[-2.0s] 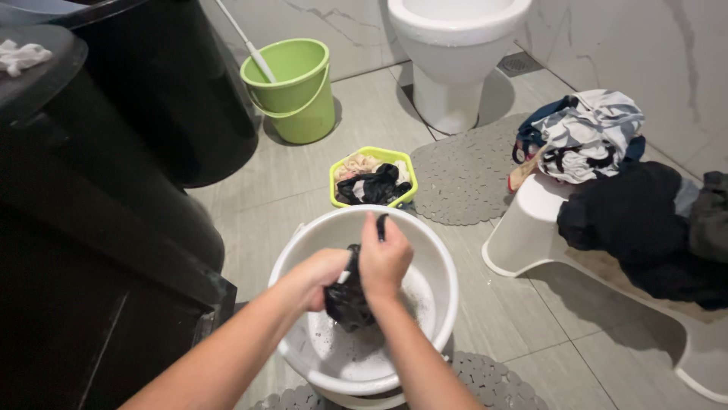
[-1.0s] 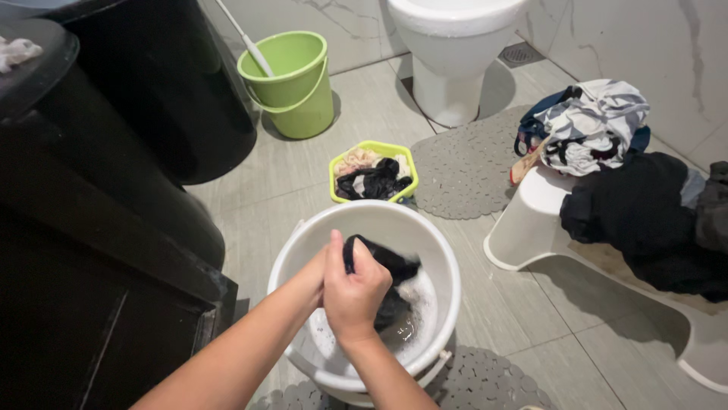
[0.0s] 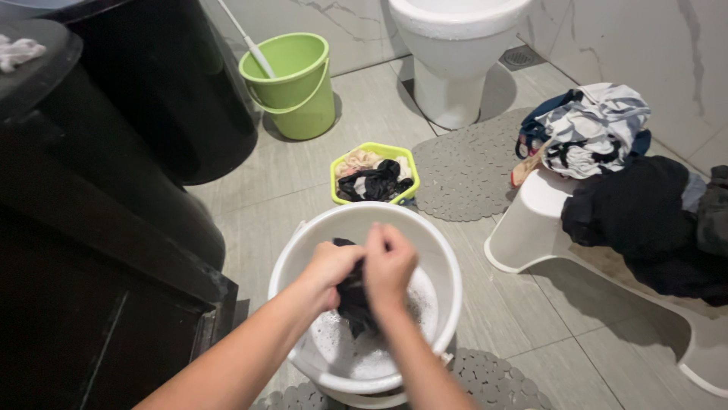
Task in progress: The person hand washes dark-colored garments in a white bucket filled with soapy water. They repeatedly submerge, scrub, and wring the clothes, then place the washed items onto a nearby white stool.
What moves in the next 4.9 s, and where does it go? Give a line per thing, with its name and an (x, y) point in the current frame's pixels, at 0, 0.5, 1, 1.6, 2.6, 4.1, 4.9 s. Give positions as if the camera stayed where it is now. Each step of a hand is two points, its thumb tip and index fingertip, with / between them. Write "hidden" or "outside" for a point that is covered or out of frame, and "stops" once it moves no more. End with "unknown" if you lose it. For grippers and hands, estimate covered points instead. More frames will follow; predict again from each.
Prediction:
wet black garment: (353, 294) (344, 289) (386, 305) (351, 302) (345, 278) (330, 245) (328, 247)
left hand: (364, 252)/(363, 257) (364, 254)/(364, 257) (354, 241)/(356, 249) (360, 262)/(361, 256) (353, 227)/(363, 239) (349, 240)/(351, 247) (345, 242)/(351, 246)
right hand: (373, 225)/(375, 250) (369, 228)/(372, 254) (345, 237)/(349, 267) (380, 224)/(379, 253) (352, 227)/(357, 253) (342, 229)/(348, 258) (343, 232)/(348, 259)

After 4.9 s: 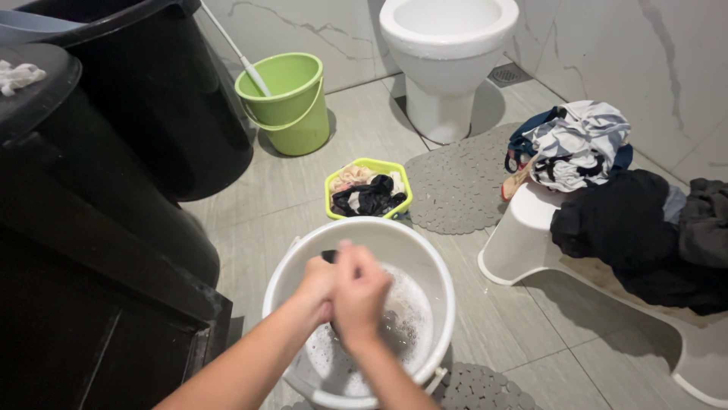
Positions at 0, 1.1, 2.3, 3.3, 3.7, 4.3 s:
wet black garment: (330, 262) (352, 321) (352, 274) (362, 264) (365, 285) (383, 307)
left hand: (346, 257)/(352, 261) (362, 277)/(362, 284) (352, 240)/(356, 238) (345, 249)/(359, 251) (325, 223)/(365, 248) (349, 258)/(354, 267)
right hand: (345, 247)/(349, 274) (368, 235)/(370, 259) (365, 250)/(365, 279) (376, 223)/(365, 225) (378, 251)/(374, 264) (333, 264)/(335, 279)

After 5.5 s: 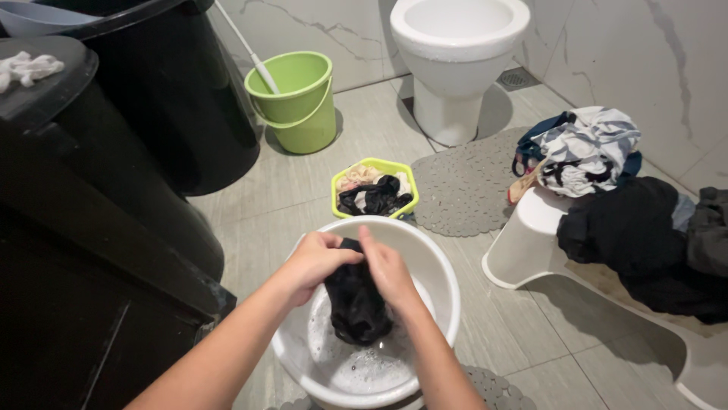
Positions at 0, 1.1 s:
wet black garment: (356, 298) (367, 288)
left hand: (357, 261)/(355, 261) (350, 243)/(360, 262)
right hand: (360, 239)/(355, 253) (408, 218)/(392, 231)

